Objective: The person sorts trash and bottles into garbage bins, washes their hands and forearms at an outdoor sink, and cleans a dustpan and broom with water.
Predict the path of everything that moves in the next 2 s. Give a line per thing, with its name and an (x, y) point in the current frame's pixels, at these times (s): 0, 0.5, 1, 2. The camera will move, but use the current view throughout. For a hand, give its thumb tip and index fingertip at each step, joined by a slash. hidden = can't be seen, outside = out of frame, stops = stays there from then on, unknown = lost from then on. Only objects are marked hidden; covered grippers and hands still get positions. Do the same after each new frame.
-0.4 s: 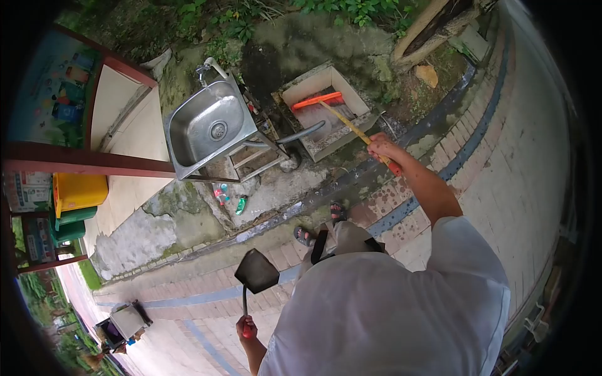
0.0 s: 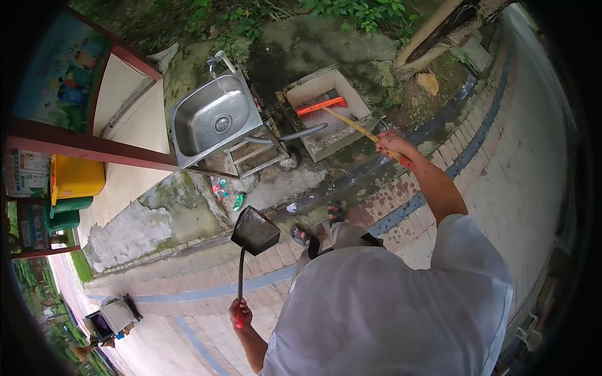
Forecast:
orange broom with yellow handle: (350, 123) (352, 130) (350, 133) (311, 40)
black long-handled dustpan: (252, 239) (264, 268) (270, 287) (263, 271)
left hand: (236, 300)/(241, 300) (242, 308)/(247, 308) (244, 322)/(253, 322) (254, 327)/(261, 324)
right hand: (378, 142)/(378, 138) (377, 153)/(381, 156) (380, 159)/(384, 160) (376, 88)/(376, 95)

